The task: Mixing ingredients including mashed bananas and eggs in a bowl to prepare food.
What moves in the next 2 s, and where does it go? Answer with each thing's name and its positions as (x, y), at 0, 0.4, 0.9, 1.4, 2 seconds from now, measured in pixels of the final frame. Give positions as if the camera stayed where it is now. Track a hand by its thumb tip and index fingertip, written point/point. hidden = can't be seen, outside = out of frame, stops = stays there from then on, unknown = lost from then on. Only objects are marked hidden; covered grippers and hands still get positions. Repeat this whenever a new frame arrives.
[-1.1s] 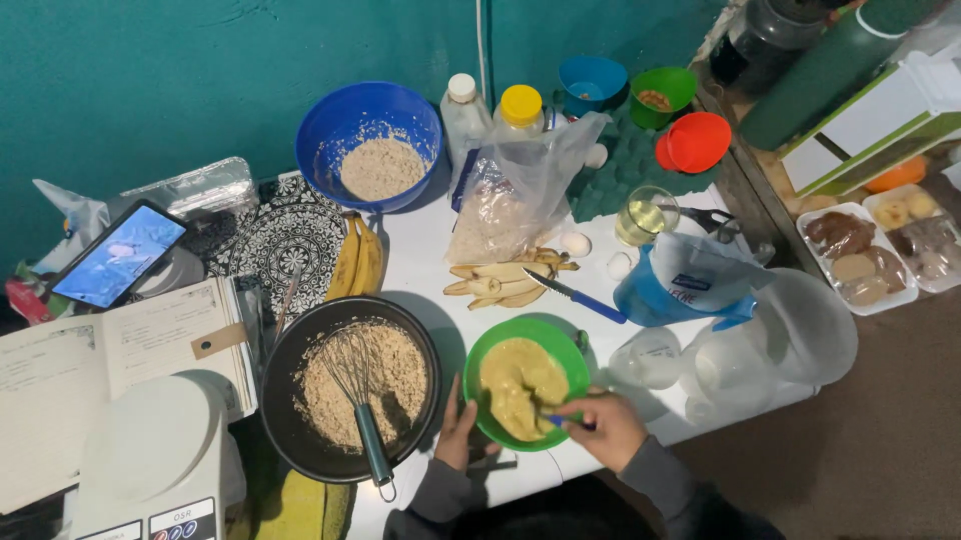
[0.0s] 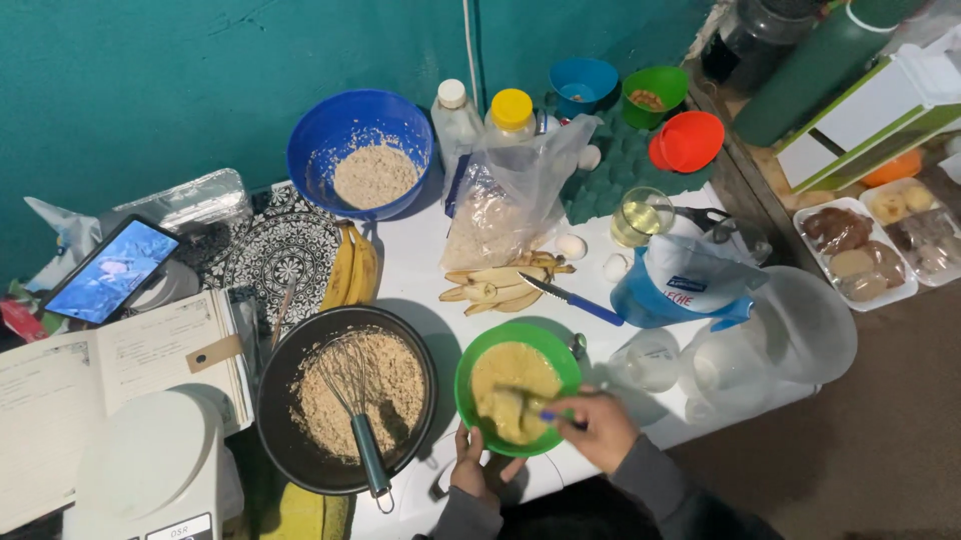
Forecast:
blue-handled fork: (541, 411) (540, 425) (527, 403) (544, 377) (526, 416)
right hand: (561, 420)/(553, 405) (557, 420)/(548, 406) (548, 409)/(540, 395) (546, 402)/(540, 389) (543, 412)/(534, 398)

